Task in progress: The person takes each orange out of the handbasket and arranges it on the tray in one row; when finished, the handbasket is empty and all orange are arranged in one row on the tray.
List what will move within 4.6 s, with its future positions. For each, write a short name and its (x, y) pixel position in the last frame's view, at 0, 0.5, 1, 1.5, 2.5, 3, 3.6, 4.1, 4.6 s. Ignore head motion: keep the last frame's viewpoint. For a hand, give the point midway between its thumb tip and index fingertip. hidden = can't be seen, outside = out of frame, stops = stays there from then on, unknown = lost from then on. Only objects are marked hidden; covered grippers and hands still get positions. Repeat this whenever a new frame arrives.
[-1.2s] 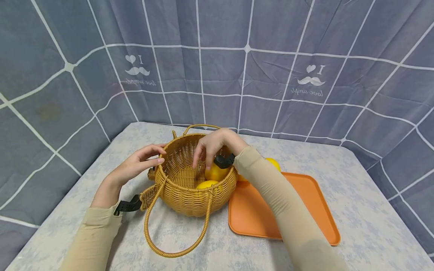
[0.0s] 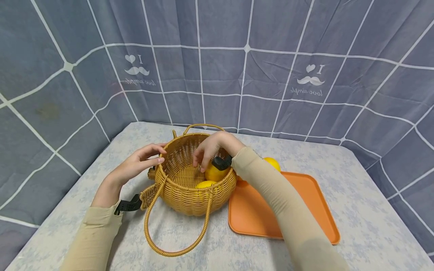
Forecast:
orange: (217, 172) (214, 173) (209, 174) (201, 174) (201, 174) (197, 171) (196, 169) (194, 147) (233, 138)
right hand: (195, 170) (190, 169) (186, 171) (189, 168) (194, 174) (190, 172) (187, 169) (188, 143) (231, 130)

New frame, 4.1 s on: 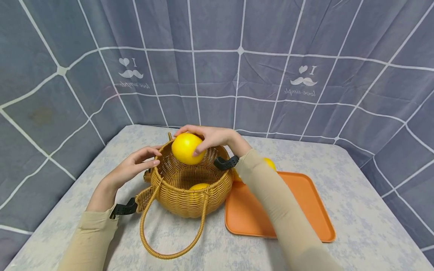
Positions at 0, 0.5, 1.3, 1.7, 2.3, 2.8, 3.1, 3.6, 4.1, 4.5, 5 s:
orange: (188, 149) (228, 139) (283, 153) (291, 163) (295, 169) (292, 171) (291, 173) stops
right hand: (182, 145) (225, 131) (280, 144) (289, 155) (292, 161) (290, 165) (288, 166) (286, 168) stops

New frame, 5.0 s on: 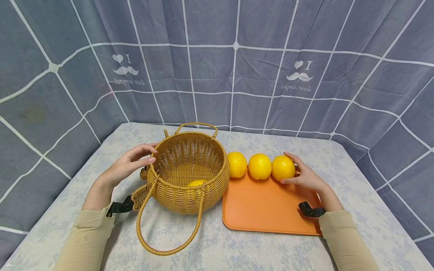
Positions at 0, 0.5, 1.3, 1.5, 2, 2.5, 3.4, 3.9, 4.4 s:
right hand: (281, 166) (282, 166) (284, 165) (284, 165) (285, 165) (288, 160) (251, 137) (210, 130) (183, 145)

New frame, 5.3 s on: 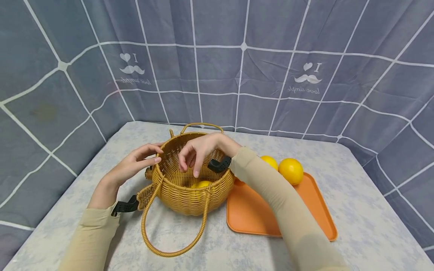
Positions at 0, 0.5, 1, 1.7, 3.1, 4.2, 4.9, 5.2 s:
right hand: (189, 173) (195, 179) (198, 179) (193, 177) (195, 181) (193, 184) (191, 185) (189, 184)

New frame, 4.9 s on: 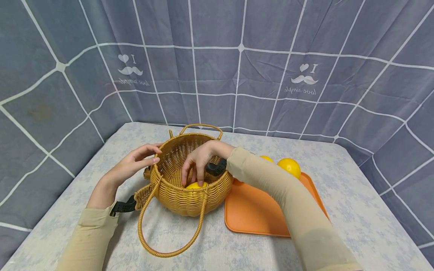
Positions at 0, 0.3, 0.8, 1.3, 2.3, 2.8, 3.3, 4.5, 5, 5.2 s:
orange: (197, 187) (196, 186) (195, 186) (194, 186) (193, 185) (194, 187) (194, 187) (188, 186) stops
right hand: (189, 185) (187, 184) (187, 184) (187, 186) (180, 176) (185, 182) (186, 186) (184, 184) stops

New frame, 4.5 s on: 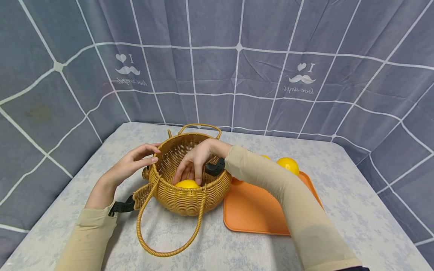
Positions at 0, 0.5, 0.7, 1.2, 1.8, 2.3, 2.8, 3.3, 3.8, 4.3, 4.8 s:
orange: (187, 186) (186, 185) (186, 184) (186, 182) (181, 171) (189, 140) (235, 134) (287, 151) (315, 166) (317, 170) (312, 172)
right hand: (183, 184) (181, 183) (182, 183) (181, 183) (175, 168) (184, 132) (234, 124) (289, 143) (318, 158) (318, 162) (313, 164)

